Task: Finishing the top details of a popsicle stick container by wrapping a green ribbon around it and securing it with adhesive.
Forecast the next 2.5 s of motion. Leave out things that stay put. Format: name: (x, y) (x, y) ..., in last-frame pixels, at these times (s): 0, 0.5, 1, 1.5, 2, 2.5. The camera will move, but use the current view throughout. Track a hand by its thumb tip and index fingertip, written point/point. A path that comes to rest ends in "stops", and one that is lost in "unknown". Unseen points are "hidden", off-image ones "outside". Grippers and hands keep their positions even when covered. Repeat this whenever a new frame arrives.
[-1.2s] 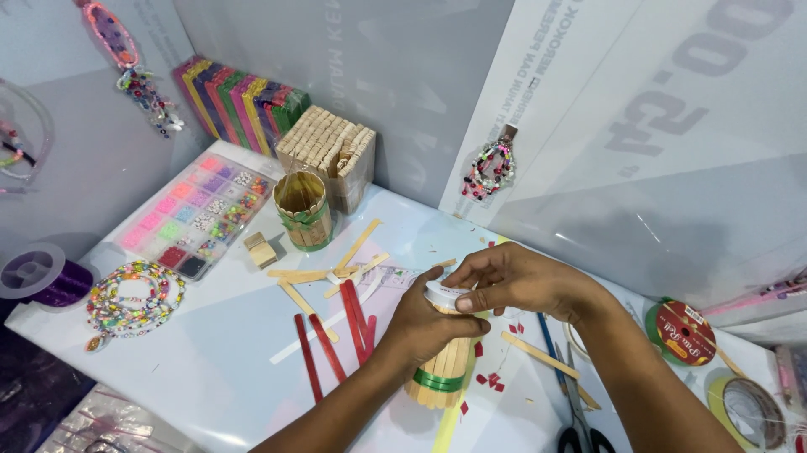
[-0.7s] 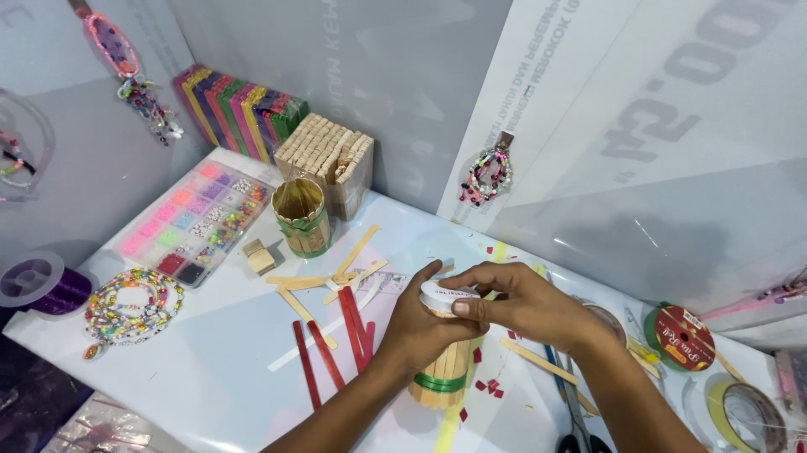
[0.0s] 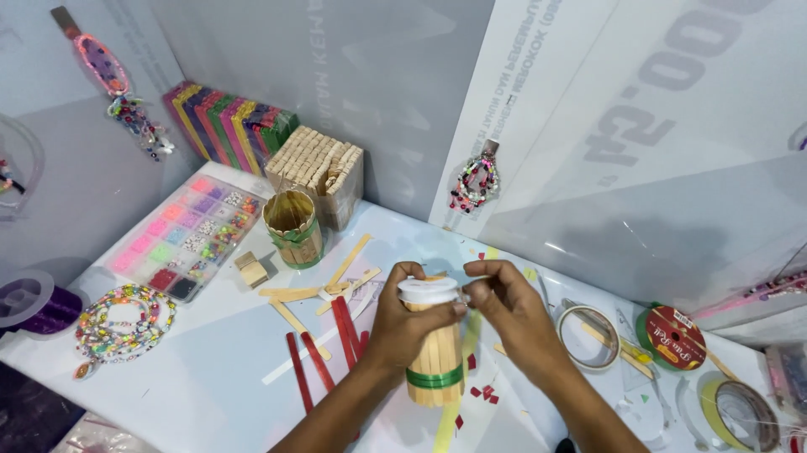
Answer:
popsicle stick container with green ribbon: (434, 347) (446, 340) (468, 362) (464, 372) (467, 362) (471, 367)
white round lid piece: (427, 289) (432, 282) (447, 303) (446, 309) (446, 294) (460, 307)
left hand: (462, 309)/(424, 283) (466, 307)/(430, 279) (448, 289)/(437, 299) (451, 290)/(470, 309) (437, 281)/(470, 280) (450, 294)/(483, 289)
right hand: (471, 292)/(465, 277) (425, 363)/(432, 320) (443, 355)/(432, 336) (445, 364)/(429, 349) (446, 355)/(438, 331) (445, 357)/(435, 339)

